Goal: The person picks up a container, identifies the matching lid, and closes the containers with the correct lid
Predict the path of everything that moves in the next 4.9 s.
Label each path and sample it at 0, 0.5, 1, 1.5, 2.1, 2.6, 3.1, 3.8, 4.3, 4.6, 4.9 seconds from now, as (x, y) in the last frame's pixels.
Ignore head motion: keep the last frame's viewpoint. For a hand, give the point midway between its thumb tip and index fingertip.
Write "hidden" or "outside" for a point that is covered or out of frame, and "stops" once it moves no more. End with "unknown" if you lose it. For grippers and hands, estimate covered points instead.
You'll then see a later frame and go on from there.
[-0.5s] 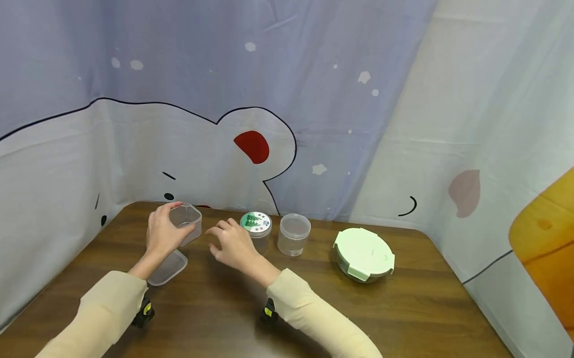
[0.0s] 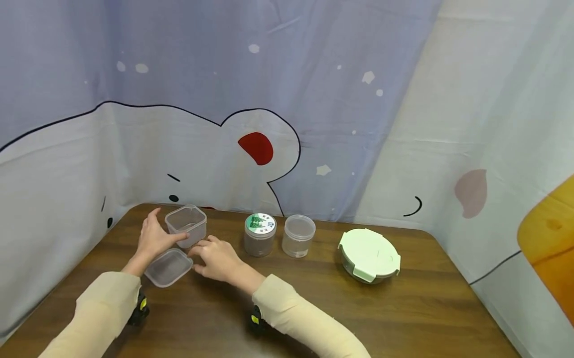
clear rectangular plastic container: (187, 227) (187, 226) (188, 227) (195, 235) (208, 242) (212, 246) (212, 246) (214, 252) stops
clear rectangular plastic lid: (169, 267) (170, 267) (190, 272) (207, 283) (217, 290) (219, 289) (218, 274) (216, 236) (213, 235) stops
left hand: (176, 219) (180, 222) (184, 225) (191, 232) (203, 239) (207, 243) (207, 245) stops
right hand: (194, 260) (193, 272) (205, 281) (226, 293) (225, 292) (224, 291) (223, 264) (223, 216) (220, 216) (220, 219) (220, 221)

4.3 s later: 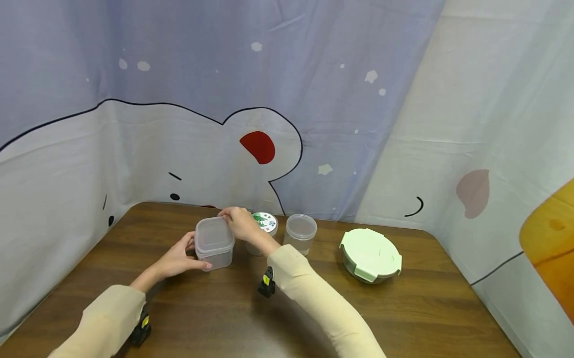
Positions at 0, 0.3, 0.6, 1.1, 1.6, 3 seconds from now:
clear rectangular plastic lid: (214, 234) (214, 235) (213, 237) (207, 237) (204, 241) hidden
right hand: (222, 215) (222, 218) (222, 220) (199, 234) (198, 240) unknown

